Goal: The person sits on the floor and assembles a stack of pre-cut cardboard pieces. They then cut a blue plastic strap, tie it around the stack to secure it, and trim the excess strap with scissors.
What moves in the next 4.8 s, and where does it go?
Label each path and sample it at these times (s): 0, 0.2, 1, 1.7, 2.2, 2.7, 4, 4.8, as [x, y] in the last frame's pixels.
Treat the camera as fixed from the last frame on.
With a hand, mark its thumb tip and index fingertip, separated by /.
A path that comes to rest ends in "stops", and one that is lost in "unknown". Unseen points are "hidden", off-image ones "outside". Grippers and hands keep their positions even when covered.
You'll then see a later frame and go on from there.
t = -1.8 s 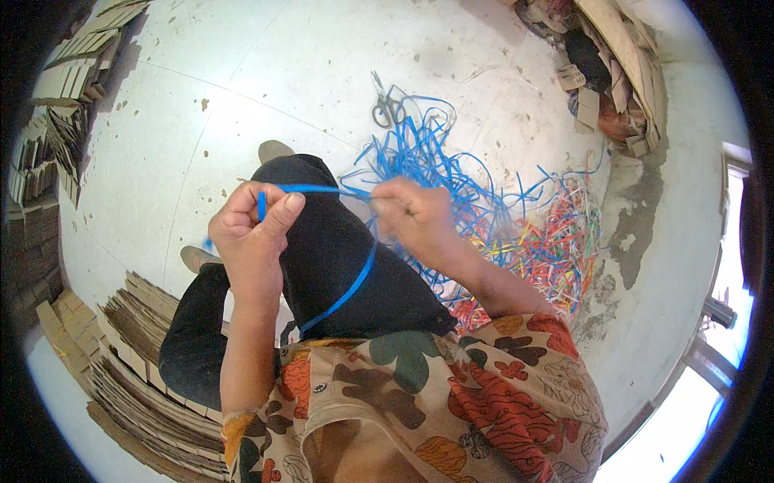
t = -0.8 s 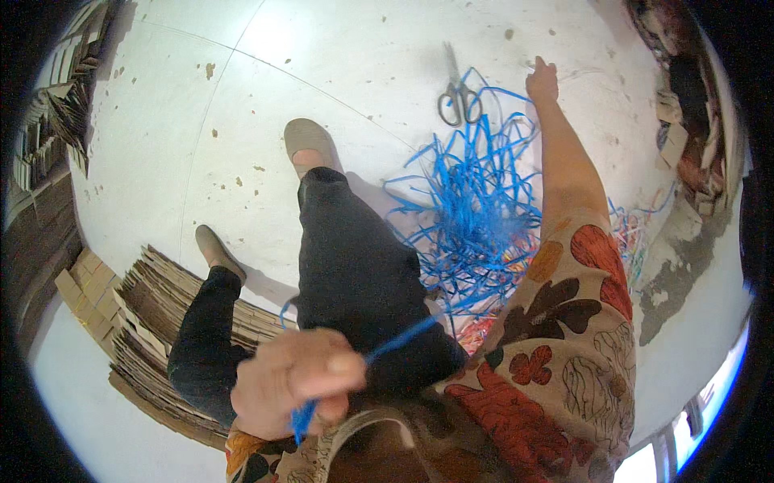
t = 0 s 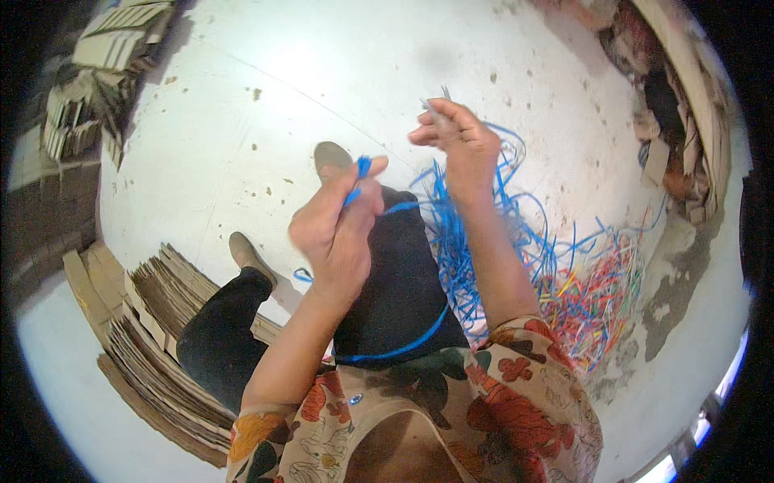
long blue plastic strap: [397, 351] [354, 377] [212, 355] [216, 356] [211, 364] [220, 354] [211, 363] [218, 356]
shorter blue plastic strap: [403, 206] [298, 223] [155, 285] [152, 279] [159, 289] [164, 287] [164, 295] [167, 295]
translucent white strap piece: [433, 114] [299, 144] [150, 318] [121, 306] [119, 305] [122, 299] [128, 318] [137, 319]
left hand: [371, 187]/[371, 160] [248, 196]/[249, 173] [135, 270]/[139, 264] [138, 267]/[142, 267] [137, 281]/[146, 280] [138, 270]/[145, 273] [138, 291]/[140, 284] [145, 286]/[145, 279]
right hand: [437, 117]/[432, 101] [333, 128]/[325, 117] [138, 270]/[116, 232] [133, 268]/[127, 268] [130, 262]/[134, 260] [130, 263]/[135, 258] [137, 279]/[151, 267] [137, 276]/[150, 270]

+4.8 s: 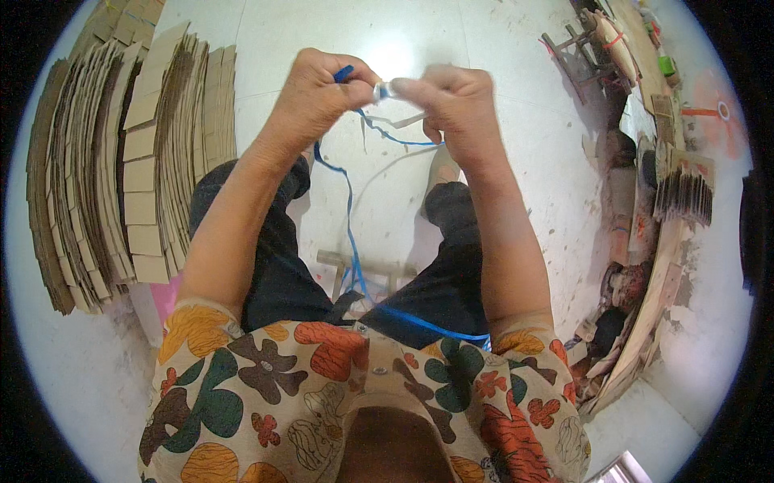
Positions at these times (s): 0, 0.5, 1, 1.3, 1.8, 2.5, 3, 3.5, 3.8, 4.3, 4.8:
long blue plastic strap: [353, 248] [355, 255] [357, 264] [330, 244] [376, 243] [356, 248] [234, 182] [224, 213] [275, 149] [472, 136] [437, 156]
shorter blue plastic strap: [394, 138] [402, 137] [399, 141] [428, 62] [408, 68] [385, 61] [277, 122] [243, 102] [319, 15] [454, 78] [411, 116]
translucent white strap piece: [397, 118] [411, 103] [443, 120] [622, 121] [395, 168] [353, 203] [340, 199] [446, 169] [603, 163] [659, 214] [546, 163]
left hand: [366, 90]/[373, 86] [380, 109]/[380, 102] [364, 125]/[346, 129] [258, 74]/[254, 77] [340, 72]/[339, 51] [366, 82]/[360, 97] [102, 118]/[126, 114] [49, 239]/[57, 228] [73, 196]/[82, 187] [232, 51]/[245, 52] [266, 100]/[275, 100]
right hand: [408, 84]/[433, 109] [440, 107]/[456, 117] [485, 111]/[491, 122] [616, 149]/[631, 153] [429, 87]/[417, 82] [383, 116]/[373, 115] [289, 221]/[293, 231] [532, 189]/[530, 189] [703, 157]/[704, 164] [674, 232]/[678, 231] [545, 173]/[553, 189]

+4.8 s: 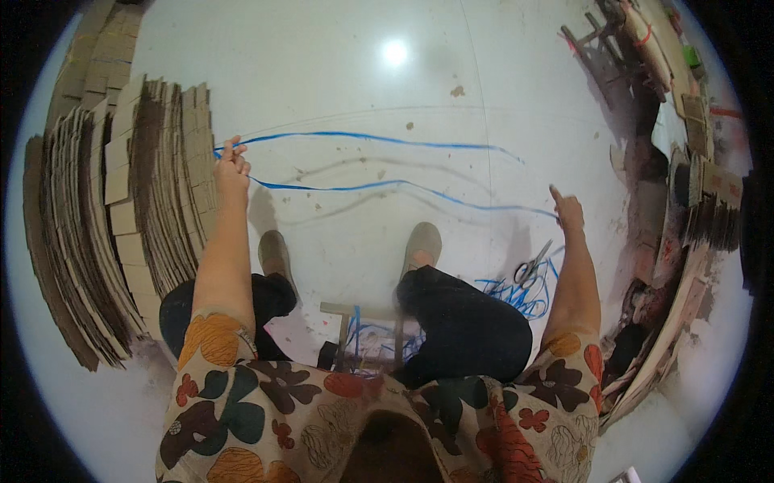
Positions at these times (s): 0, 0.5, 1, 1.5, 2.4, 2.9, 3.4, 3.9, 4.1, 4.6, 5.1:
long blue plastic strap: [405, 184] [388, 168] [394, 189] [381, 181] [358, 184] stops
shorter blue plastic strap: [377, 138] [356, 122] stops
translucent white strap piece: [541, 181] [495, 153] stops
thick stack of slotted cardboard: [163, 187] [163, 187] [163, 187] [163, 187] [165, 224] [182, 238] [183, 236] [189, 241] [186, 237] [255, 152] [330, 172]
left hand: [216, 147]/[227, 143] [250, 160]/[222, 166] [292, 204]/[291, 195] [252, 195]/[239, 168] [124, 249]/[117, 241] [127, 237]/[126, 232] [122, 240]/[124, 235] [133, 249]/[131, 242] [131, 246]/[127, 234] [137, 147]/[154, 127] [260, 190]/[253, 177]
right hand: [539, 192]/[550, 209] [519, 163]/[534, 146] [463, 200]/[464, 198] [456, 198]/[453, 175] [153, 247]/[146, 222] [192, 203]/[198, 209] [186, 203]/[193, 207] [189, 215]/[194, 210] [195, 211]/[198, 203] [216, 103]/[229, 92] [343, 165]/[362, 143]

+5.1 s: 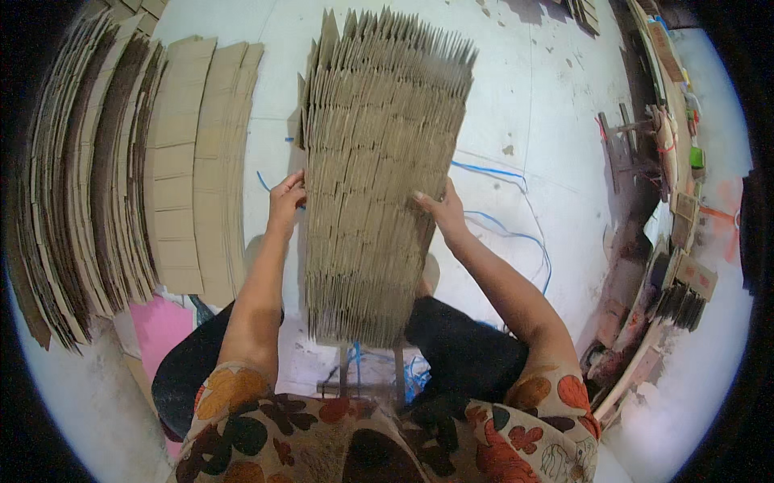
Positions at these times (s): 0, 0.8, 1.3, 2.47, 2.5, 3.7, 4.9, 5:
thick stack of slotted cardboard: [375, 187] [382, 177] [424, 113] [437, 68] [434, 71] [364, 180] [393, 180] [389, 178]
left hand: [304, 187]/[292, 167] [347, 200]/[338, 177] [344, 63]/[326, 24] [357, 38]/[349, 13] [364, 43]/[356, 17] [346, 168]/[333, 146] [364, 209]/[349, 181] [363, 210]/[348, 181]
right hand: [419, 192]/[434, 174] [412, 194]/[417, 173] [546, 71]/[528, 33] [531, 66]/[540, 31] [522, 70]/[533, 36] [413, 165]/[422, 153] [470, 78]/[483, 89] [468, 79]/[482, 87]

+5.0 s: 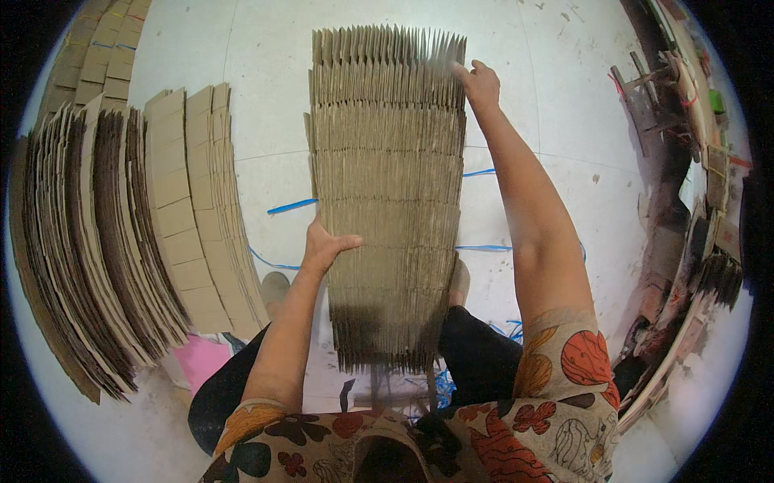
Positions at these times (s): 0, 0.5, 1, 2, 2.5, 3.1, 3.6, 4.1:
right hand: [454, 65]/[475, 69] [452, 61]/[464, 65] [447, 61]/[458, 56] [423, 55]/[435, 47] [410, 56]/[422, 45] [401, 55]/[409, 43] [381, 55]/[396, 32] [377, 58]/[361, 51]

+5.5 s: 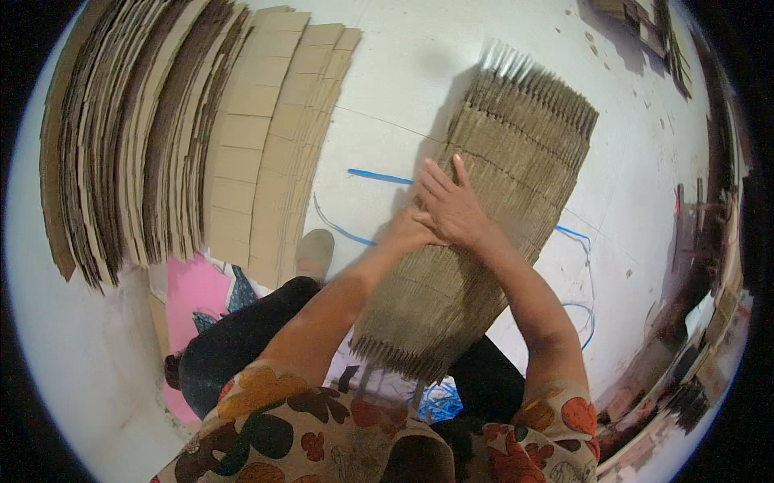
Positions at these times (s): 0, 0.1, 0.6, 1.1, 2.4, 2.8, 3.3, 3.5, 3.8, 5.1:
thin bunch of slotted cardboard: [244, 139] [244, 139] [242, 150] [246, 160] [281, 140] [254, 136] [232, 122] [198, 111] [362, 147] [421, 193]
left hand: [443, 241]/[439, 220] [435, 246]/[427, 233] [242, 164]/[210, 150] [236, 174]/[221, 162] [286, 156]/[278, 130] [248, 145]/[251, 122] [216, 104]/[214, 97] [182, 25]/[176, 9] [354, 70]/[352, 63] [418, 186]/[422, 179]
right hand: [416, 213]/[418, 184] [418, 213]/[427, 190] [422, 214]/[432, 194] [422, 213]/[432, 194] [420, 211]/[431, 196] [419, 210]/[430, 194] [420, 212]/[430, 194] [413, 212]/[423, 194] [417, 211]/[428, 196] [413, 221]/[413, 182]

